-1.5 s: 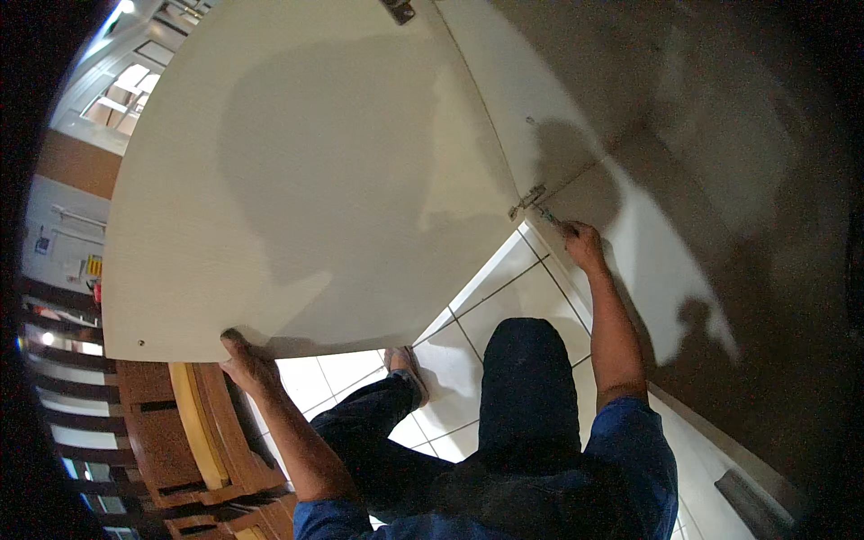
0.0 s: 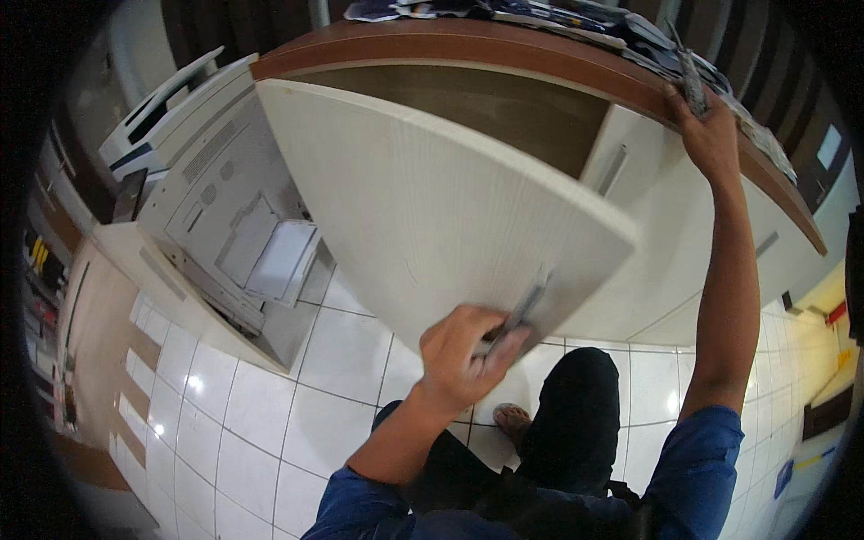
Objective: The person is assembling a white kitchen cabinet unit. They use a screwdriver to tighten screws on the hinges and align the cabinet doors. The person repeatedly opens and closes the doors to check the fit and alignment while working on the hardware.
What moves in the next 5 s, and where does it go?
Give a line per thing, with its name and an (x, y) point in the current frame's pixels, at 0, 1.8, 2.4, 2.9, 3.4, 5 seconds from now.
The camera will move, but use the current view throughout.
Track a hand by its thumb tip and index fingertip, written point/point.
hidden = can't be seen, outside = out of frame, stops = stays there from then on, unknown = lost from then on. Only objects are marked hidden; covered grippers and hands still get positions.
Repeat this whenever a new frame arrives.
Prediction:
white cabinet door: (432, 223) (443, 213) (425, 193) (416, 192) (434, 192) (423, 185)
gray screwdriver: (690, 78) (670, 75) (667, 69) (676, 77) (672, 68) (667, 72)
left hand: (523, 327)/(500, 319) (550, 193)/(528, 197) (551, 193)/(532, 196) (557, 191)/(539, 190) (553, 188)/(536, 187) (543, 199)/(522, 203)
right hand: (668, 86)/(676, 86) (653, 85)/(666, 73) (655, 84)/(664, 83) (658, 85)/(663, 79) (659, 86)/(666, 82) (651, 83)/(656, 75)

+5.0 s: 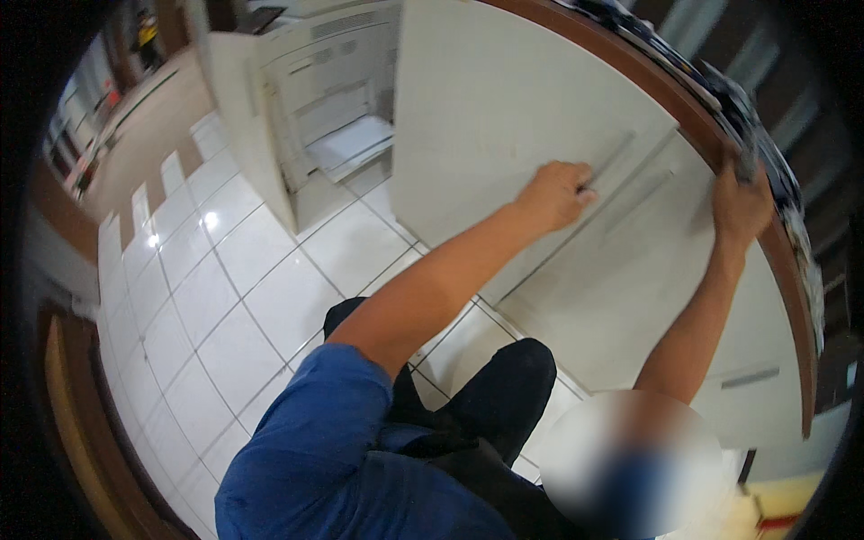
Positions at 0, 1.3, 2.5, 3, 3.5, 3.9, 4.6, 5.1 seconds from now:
white cabinet door: (506, 142) (517, 168) (504, 145) (504, 145) (504, 145) (497, 137) (492, 129) (495, 135)
gray screwdriver: (747, 146) (768, 179) (736, 148) (746, 158) (742, 153) (743, 153) stops
left hand: (592, 196)/(574, 190) (387, 133)/(396, 148) outside outside (556, 84)/(530, 5) (626, 156)/(638, 87) stops
right hand: (727, 144)/(737, 147) (742, 159)/(768, 164) (719, 147)/(731, 158) (725, 149)/(736, 153) (725, 147)/(732, 164) (725, 148)/(740, 154) (731, 161)/(747, 157) (729, 152)/(742, 153)

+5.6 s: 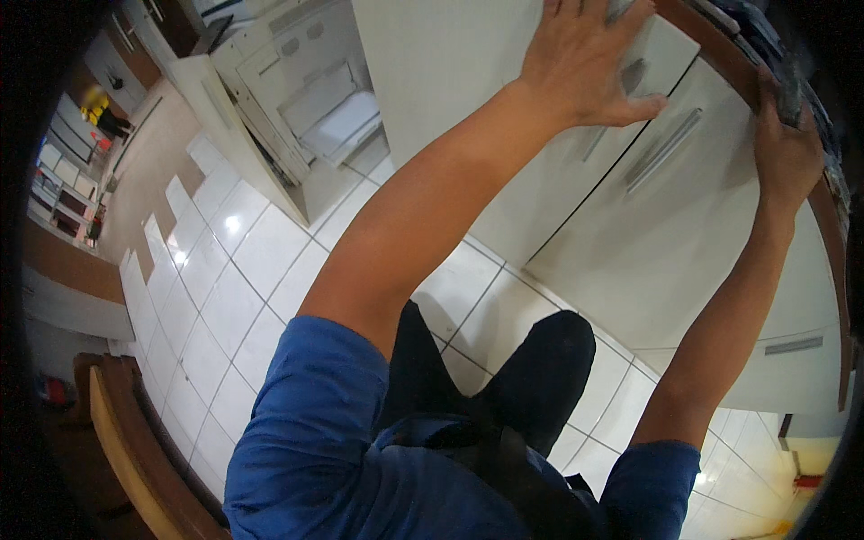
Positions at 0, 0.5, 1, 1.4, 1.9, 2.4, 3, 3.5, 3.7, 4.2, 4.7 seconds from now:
white cabinet door: (486, 88) (498, 100) (487, 91) (489, 99) (480, 90) (470, 101) (425, 111) (441, 103) (470, 93) (469, 95) (489, 85)
gray screwdriver: (787, 88) (794, 92) (793, 89) (801, 96) (795, 101) (798, 118) (803, 131) (802, 129) (805, 131) (802, 115) (801, 121)
left hand: (657, 94)/outside (651, 83)/outside (654, 94)/outside (658, 101)/outside (659, 102)/(647, 6) (622, 133)/(627, 16) (554, 193)/(533, 9) (631, 167)/(606, 19) (653, 152)/(642, 27) (671, 128)/(668, 31) (678, 92)/(676, 18)
right hand: (764, 79)/(786, 91) (767, 81)/(788, 87) (763, 83)/(782, 87) (769, 85)/(783, 95) (766, 88)/(780, 99) (773, 108)/(786, 112) (779, 125)/(795, 118) (780, 122)/(805, 126) (783, 123)/(798, 120) (775, 105)/(783, 105) (777, 95)/(780, 105)

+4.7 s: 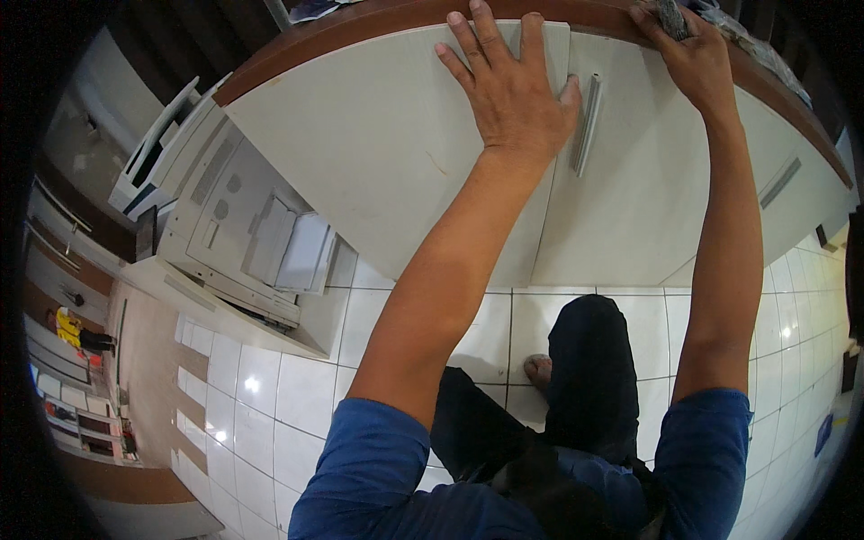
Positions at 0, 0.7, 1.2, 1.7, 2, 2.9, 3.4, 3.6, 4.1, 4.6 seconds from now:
white cabinet door: (412, 162) (285, 276) (279, 312) (270, 310) (271, 312) (268, 313) (269, 315) stops
gray screwdriver: (670, 16) (460, 149) (335, 114) (327, 102) (325, 104) (322, 97) (319, 102) (319, 99) (326, 94) (330, 96)
left hand: (564, 72)/(527, 11) (414, 367)/(280, 331) (264, 460)/(212, 490) (267, 461)/(225, 490) (272, 458)/(223, 485) (275, 456)/(221, 476) (286, 451)/(226, 475) (289, 453)/(229, 479) (292, 450)/(232, 475) (299, 438)/(238, 462)
right hand: (639, 12)/(646, 16) (473, 161)/(471, 131) (344, 122)/(343, 107) (335, 106)/(336, 93) (333, 107)/(333, 94) (329, 94)/(332, 80) (329, 94)/(332, 78) (330, 94)/(332, 74) (331, 93)/(338, 81) (337, 95)/(345, 79)

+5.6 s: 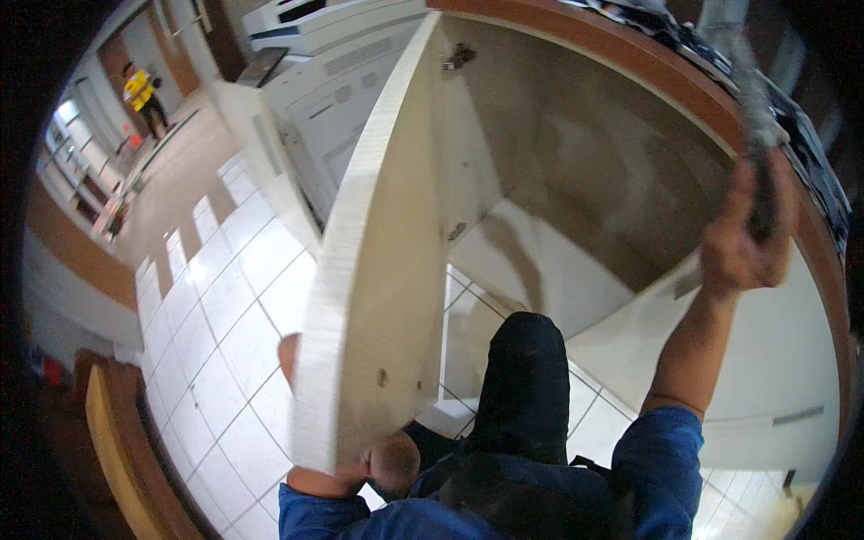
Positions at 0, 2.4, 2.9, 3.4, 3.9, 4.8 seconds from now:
white cabinet door: (385, 270) (586, 208) (580, 215) (578, 209) (581, 205) (591, 275)
gray screwdriver: (753, 121) (807, 141) (804, 133) (818, 149) (825, 166) (837, 308)
left hand: (398, 377)/(376, 340) (699, 260)/(704, 193) (709, 233)/(725, 191) (709, 234)/(723, 191) (708, 232)/(725, 190) (746, 197)/(767, 137)
right hand: (753, 160)/(776, 142) (796, 139)/(811, 141) (797, 136)/(809, 131) (823, 161)/(828, 144) (823, 173)/(826, 157) (820, 333)/(831, 300)

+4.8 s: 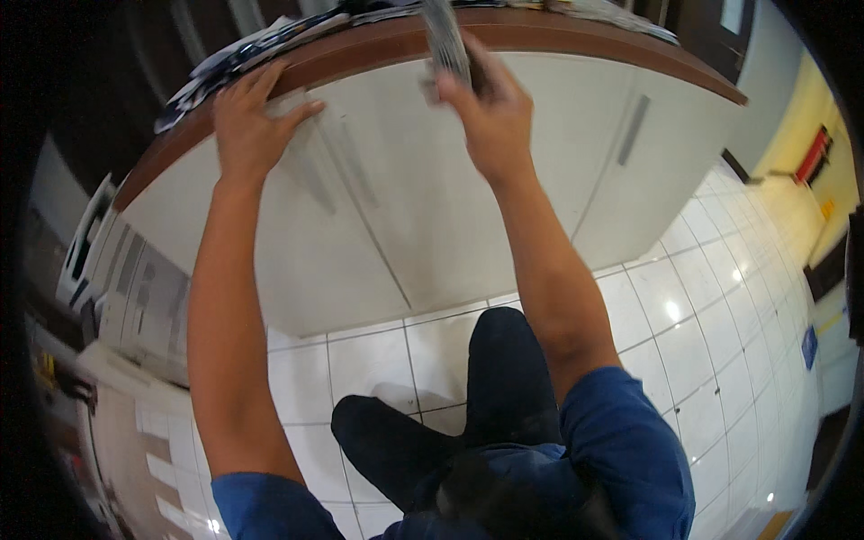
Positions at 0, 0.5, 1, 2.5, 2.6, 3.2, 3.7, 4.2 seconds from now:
gray screwdriver: (447, 40) (463, 316) (472, 291) (445, 327) (448, 324) (423, 319) (471, 311) (492, 315)
left hand: (314, 105)/(285, 60) (328, 98)/(292, 53) (271, 143)/(223, 131) (409, 349)/(396, 336) (406, 348)/(393, 334) (293, 344)/(281, 351) (135, 337)/(110, 369) (128, 367)/(118, 378)
right hand: (441, 75)/(449, 45) (449, 314)/(456, 325) (451, 292)/(456, 296) (446, 340)/(453, 330) (444, 338)/(452, 329) (416, 328)/(425, 325) (461, 319)/(472, 314) (485, 324)/(497, 319)

